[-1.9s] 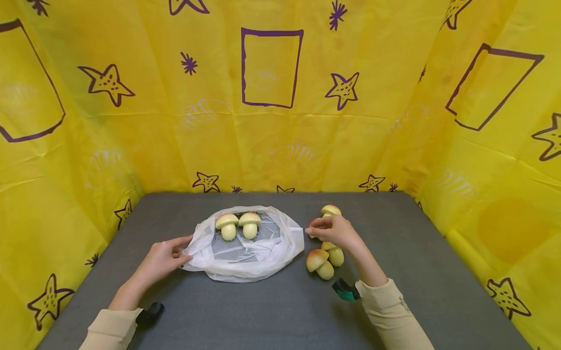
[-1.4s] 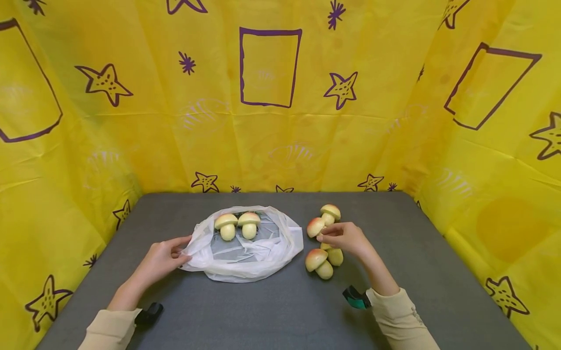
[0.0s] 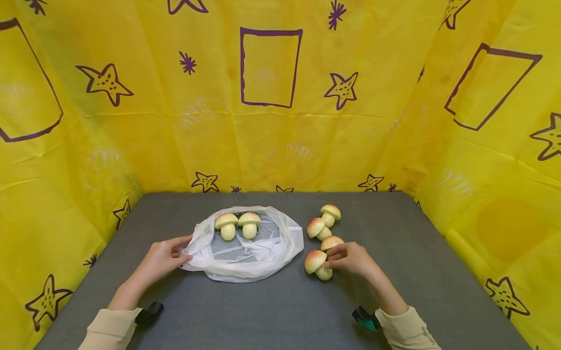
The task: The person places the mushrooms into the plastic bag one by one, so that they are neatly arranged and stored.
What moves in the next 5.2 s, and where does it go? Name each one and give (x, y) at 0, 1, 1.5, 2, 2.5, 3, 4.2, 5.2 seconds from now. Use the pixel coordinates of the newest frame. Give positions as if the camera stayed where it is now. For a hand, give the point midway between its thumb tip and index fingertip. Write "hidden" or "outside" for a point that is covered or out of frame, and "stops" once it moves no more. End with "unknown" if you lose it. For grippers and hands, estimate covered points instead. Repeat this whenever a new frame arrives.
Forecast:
yellow toy mushroom with reddish cap: (318, 264) (309, 270) (308, 270) (308, 268) (309, 261) (307, 253) (300, 233) (290, 220)
right hand: (323, 263) (313, 276) (312, 276) (311, 277) (312, 272) (309, 263) (301, 242) (290, 227)

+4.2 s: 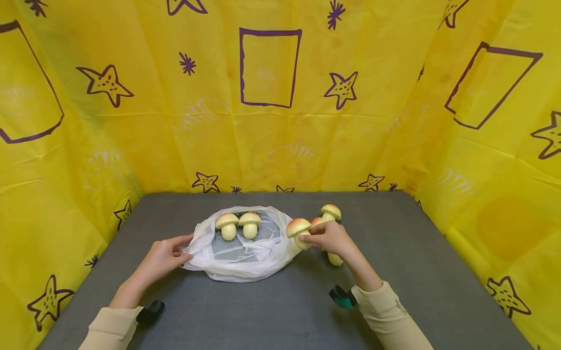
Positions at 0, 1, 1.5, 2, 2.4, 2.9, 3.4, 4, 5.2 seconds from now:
yellow toy mushroom with reddish cap: (300, 232) (290, 219) (282, 219) (277, 217) (274, 217) (273, 218) (273, 221) (271, 222) (269, 225)
right hand: (301, 241) (290, 227) (282, 224) (275, 223) (273, 222) (272, 223) (272, 228) stops

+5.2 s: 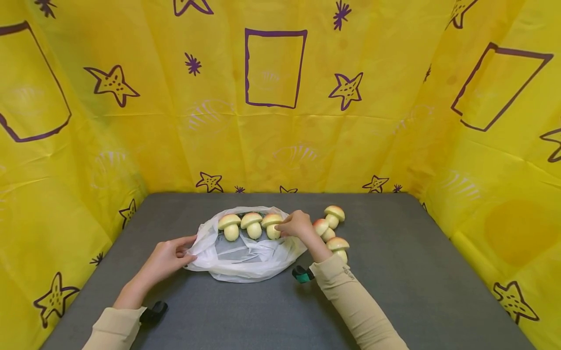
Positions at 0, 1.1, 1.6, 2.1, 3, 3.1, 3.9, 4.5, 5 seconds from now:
right hand: (274, 229) (296, 220) (311, 220) (324, 223) (339, 238) (341, 239) (344, 252) (339, 258) (337, 262)

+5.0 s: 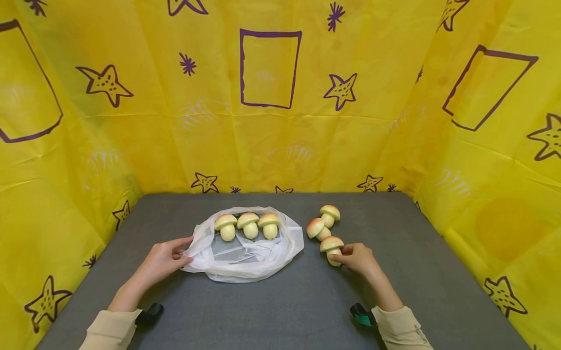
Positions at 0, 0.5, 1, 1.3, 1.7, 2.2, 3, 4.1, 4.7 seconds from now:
yellow toy mushroom with reddish cap: (332, 251) (333, 251) (333, 251) (333, 248) (330, 243) (323, 239) (309, 232) (278, 229) (261, 231)
right hand: (333, 261) (333, 261) (333, 261) (333, 259) (328, 254) (321, 249) (309, 245) (279, 242) (261, 245)

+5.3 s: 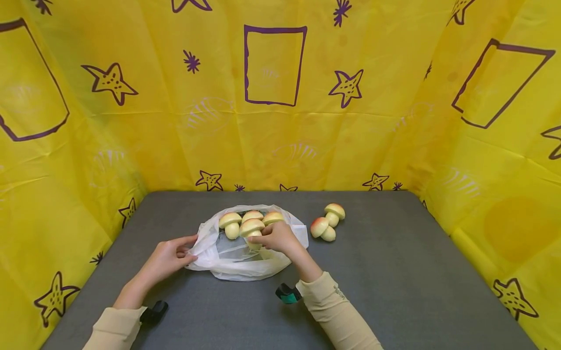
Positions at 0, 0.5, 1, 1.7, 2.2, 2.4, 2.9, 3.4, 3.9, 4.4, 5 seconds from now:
yellow toy mushroom with reddish cap: (252, 232) (245, 236) (236, 242) (232, 246) stops
right hand: (252, 245) (244, 248) (235, 254) (231, 258) (229, 261) (229, 261) (232, 260) (242, 249) (258, 238) (281, 228) (308, 221)

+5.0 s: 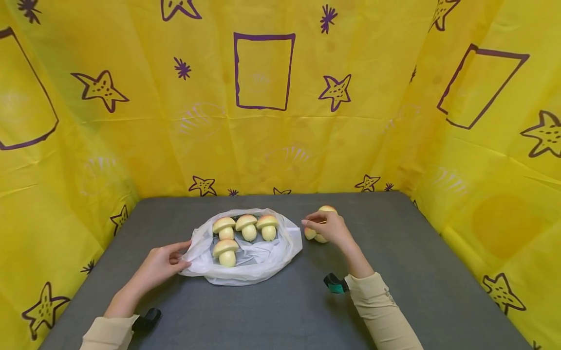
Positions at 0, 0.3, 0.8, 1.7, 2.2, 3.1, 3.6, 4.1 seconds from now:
right hand: (301, 223) (310, 223) (322, 226) (322, 233) (318, 234) (315, 238) stops

